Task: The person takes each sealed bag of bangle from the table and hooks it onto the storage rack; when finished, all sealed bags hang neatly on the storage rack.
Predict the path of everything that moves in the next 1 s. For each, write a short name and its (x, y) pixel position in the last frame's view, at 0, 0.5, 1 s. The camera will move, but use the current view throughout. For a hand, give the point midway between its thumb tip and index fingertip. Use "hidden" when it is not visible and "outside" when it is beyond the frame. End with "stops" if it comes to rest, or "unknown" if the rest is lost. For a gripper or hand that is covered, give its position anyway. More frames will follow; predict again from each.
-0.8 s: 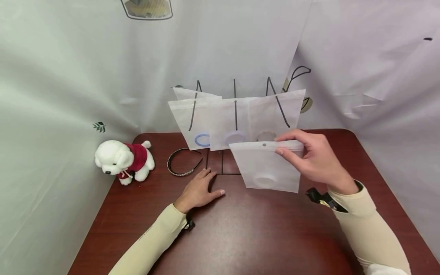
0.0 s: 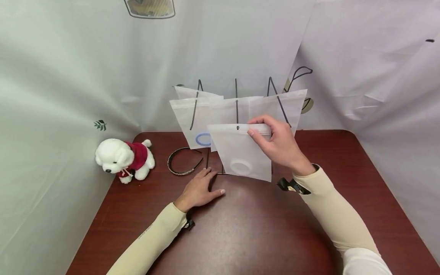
translucent sealed bag with white bangle: (241, 152) (237, 137) hidden
right hand: (246, 128) (244, 113) unknown

